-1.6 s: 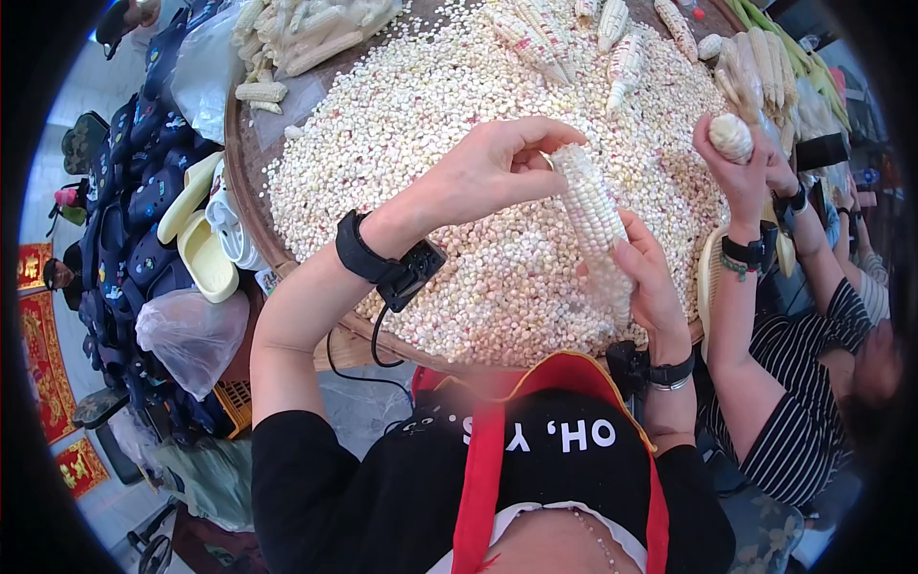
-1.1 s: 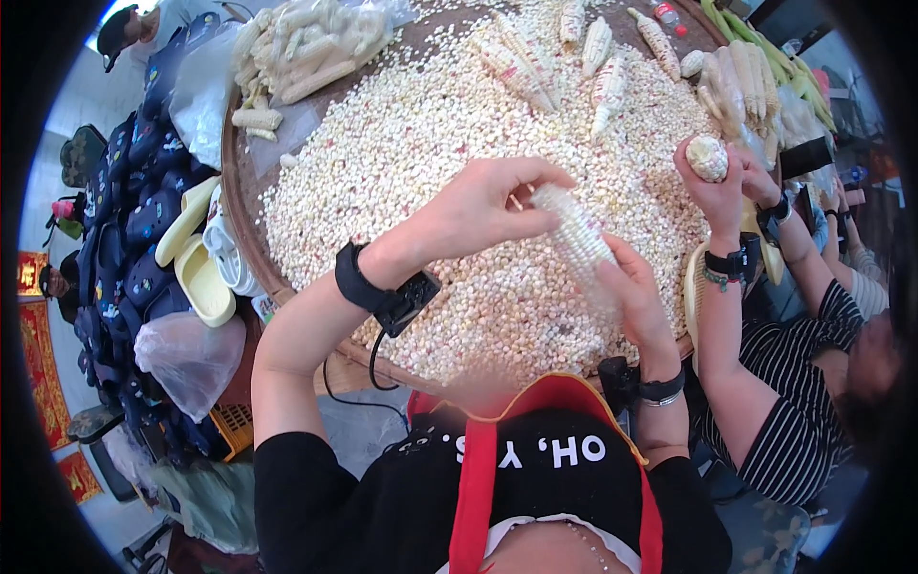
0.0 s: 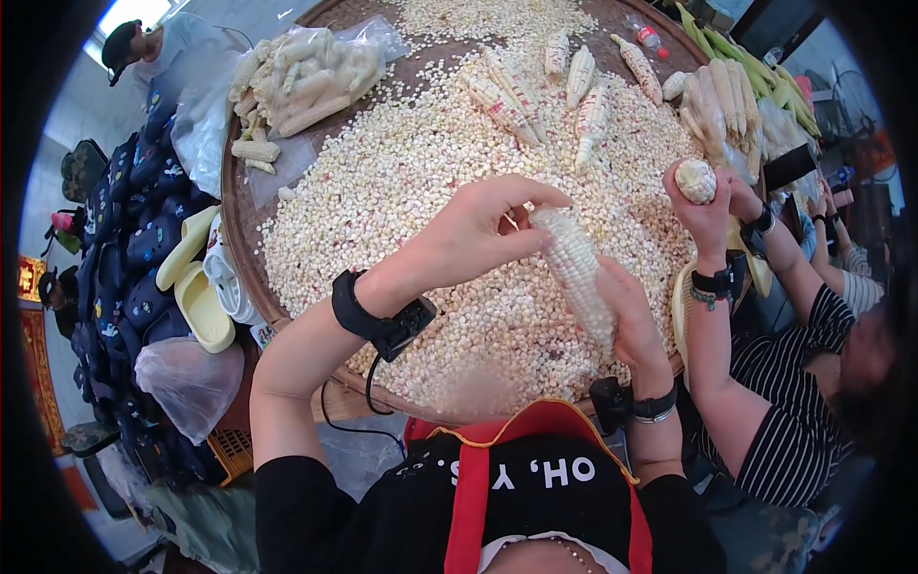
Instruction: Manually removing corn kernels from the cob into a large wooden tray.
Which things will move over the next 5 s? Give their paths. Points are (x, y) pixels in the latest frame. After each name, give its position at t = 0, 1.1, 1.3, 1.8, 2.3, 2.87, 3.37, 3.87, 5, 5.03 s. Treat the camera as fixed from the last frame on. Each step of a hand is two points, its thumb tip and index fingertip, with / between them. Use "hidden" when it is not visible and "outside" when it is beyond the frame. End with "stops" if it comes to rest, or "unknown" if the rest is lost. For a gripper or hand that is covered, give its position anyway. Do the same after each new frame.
white corn cob with pink kernels: (577, 271) (569, 281) (571, 277) (573, 287) (575, 278) (566, 275) (561, 274) (569, 281) stops
left hand: (543, 234)/(557, 204) (521, 232)/(547, 221) (510, 219)/(530, 205) (539, 257)/(555, 215) (532, 241)/(554, 223) (534, 251)/(552, 221) (515, 218)/(525, 207) (519, 227)/(534, 204) (503, 219)/(524, 212) (501, 213)/(522, 206)
right hand: (603, 270)/(575, 257) (567, 295)/(569, 263) (581, 291)/(569, 268) (591, 285)/(570, 263) (559, 301)/(568, 252) (559, 307)/(566, 260) (554, 307)/(564, 258) (579, 302)/(571, 271) (568, 300)/(559, 273) (571, 299)/(559, 273)

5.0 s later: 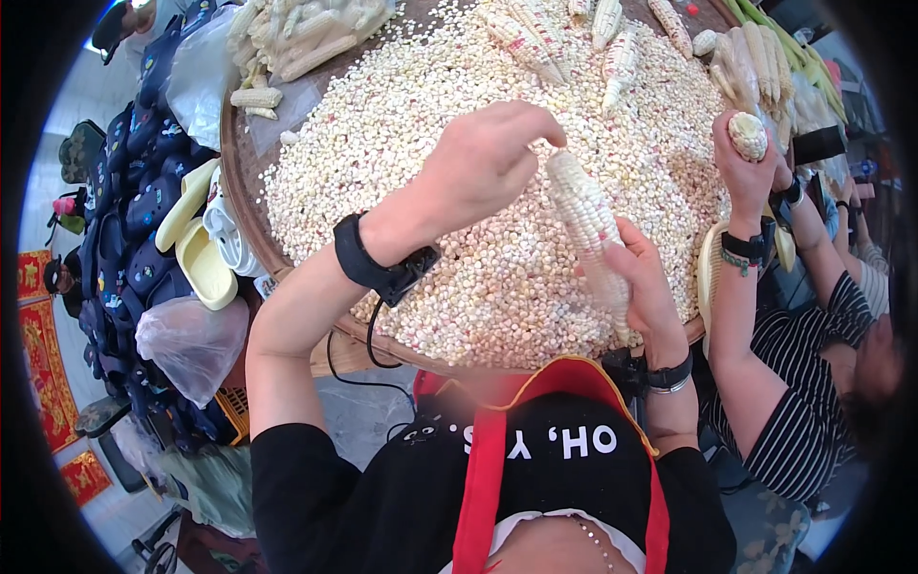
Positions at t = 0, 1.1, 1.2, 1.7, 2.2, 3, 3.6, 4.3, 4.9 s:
left hand: (528, 148)/(551, 140) (554, 195)/(566, 167) (551, 194)/(566, 168) (531, 151)/(538, 142) (553, 192)/(571, 160) (563, 181)/(566, 170) (551, 191)/(550, 185) (538, 157)/(542, 144) (550, 194)/(572, 172)
right hand: (599, 248)/(586, 219) (592, 252)/(609, 201) (590, 252)/(611, 199) (591, 251)/(613, 198) (593, 260)/(613, 215) stops

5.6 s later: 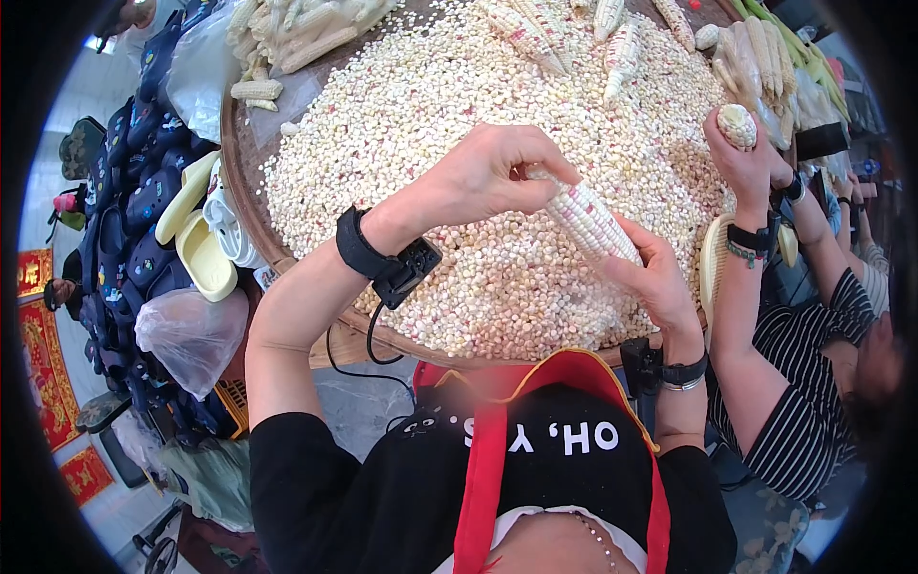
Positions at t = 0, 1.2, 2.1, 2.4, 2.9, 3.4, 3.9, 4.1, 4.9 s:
white corn cob with pink kernels: (591, 227) (589, 233) (592, 216) (594, 222) (590, 222) (595, 210) (598, 210) (589, 220) (582, 251)
left hand: (546, 188)/(566, 180) (555, 175)/(561, 166) (556, 189)/(572, 144) (548, 178)/(569, 149) (549, 178)/(561, 158) (533, 130)/(538, 118) (549, 153)/(565, 128) (550, 164)/(566, 138) (589, 191)/(568, 186)
right hand: (602, 262)/(598, 217) (601, 260)/(592, 218) (606, 253)/(598, 212) (597, 253)/(594, 211) (587, 248)/(590, 207) (594, 241)/(589, 212) (593, 259)/(588, 220) (589, 266)/(583, 222) (557, 288)/(565, 232)

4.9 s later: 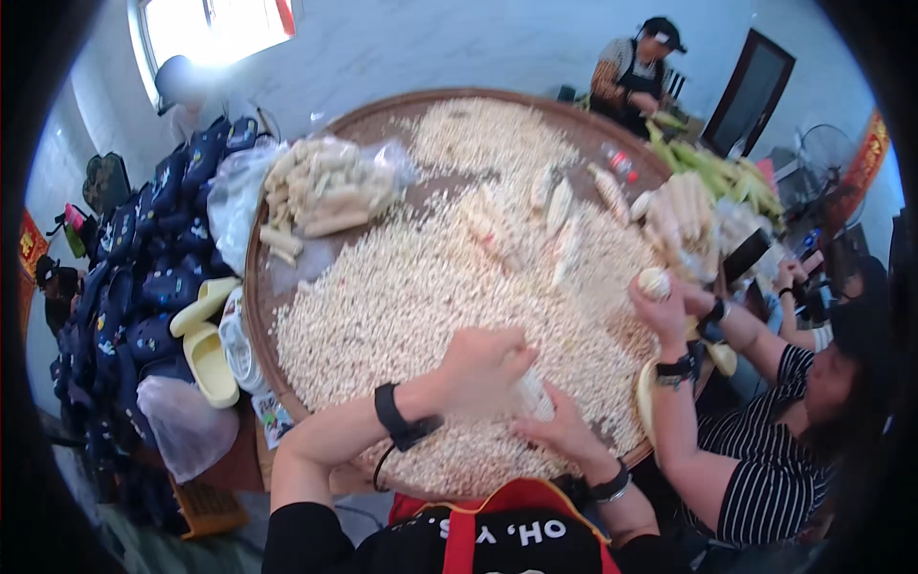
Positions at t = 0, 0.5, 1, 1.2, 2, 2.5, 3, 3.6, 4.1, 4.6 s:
white corn cob with pink kernels: (531, 396) (522, 410) (540, 380) (529, 387) (523, 376) (518, 428) (522, 438) (505, 367) (491, 397) (497, 390)
left hand: (532, 353)/(519, 352) (536, 373)/(534, 381) (518, 345)/(516, 350) (510, 347)/(504, 346) (476, 369)/(474, 356) (459, 452)/(465, 442) (484, 409)/(488, 399) (474, 352)/(467, 348) (453, 351)/(457, 340) (469, 389)/(473, 349)
right hand: (514, 424)/(520, 387) (499, 442)/(523, 394) (548, 396)/(569, 358) (537, 407)/(559, 362) (560, 390)/(557, 361) (535, 450)/(533, 413) (523, 468)/(517, 429) (522, 393)/(520, 351) (479, 411)/(482, 393) (492, 417)/(503, 369)

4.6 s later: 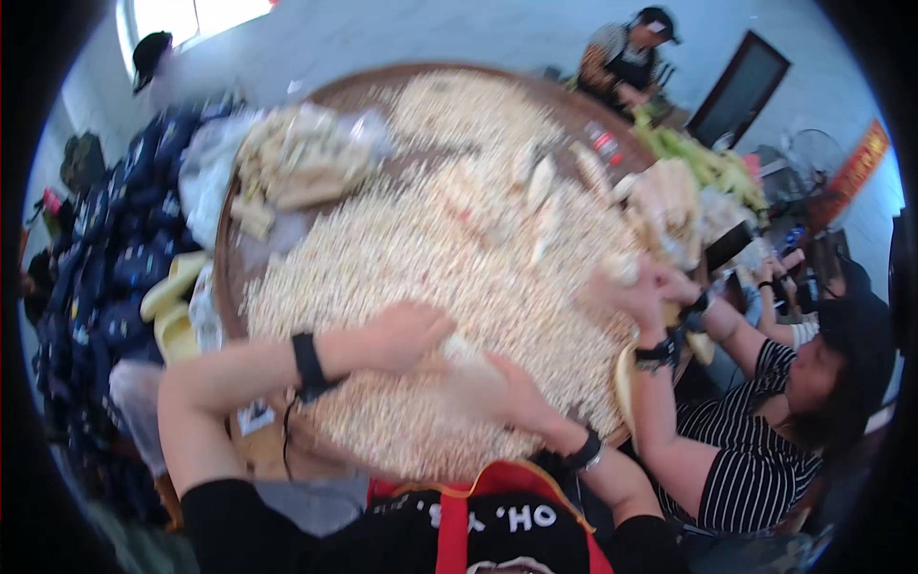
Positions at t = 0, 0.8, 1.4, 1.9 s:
white corn cob with pink kernels: (472, 372) (470, 338) (479, 297) (492, 324)
left hand: (443, 371)/(447, 329) (473, 270)/(456, 278) (483, 231)/(487, 253) (507, 253)/(523, 277)
right hand: (468, 399)/(478, 349) (450, 355)/(455, 336) (453, 336)/(478, 295) (485, 342)/(466, 318)

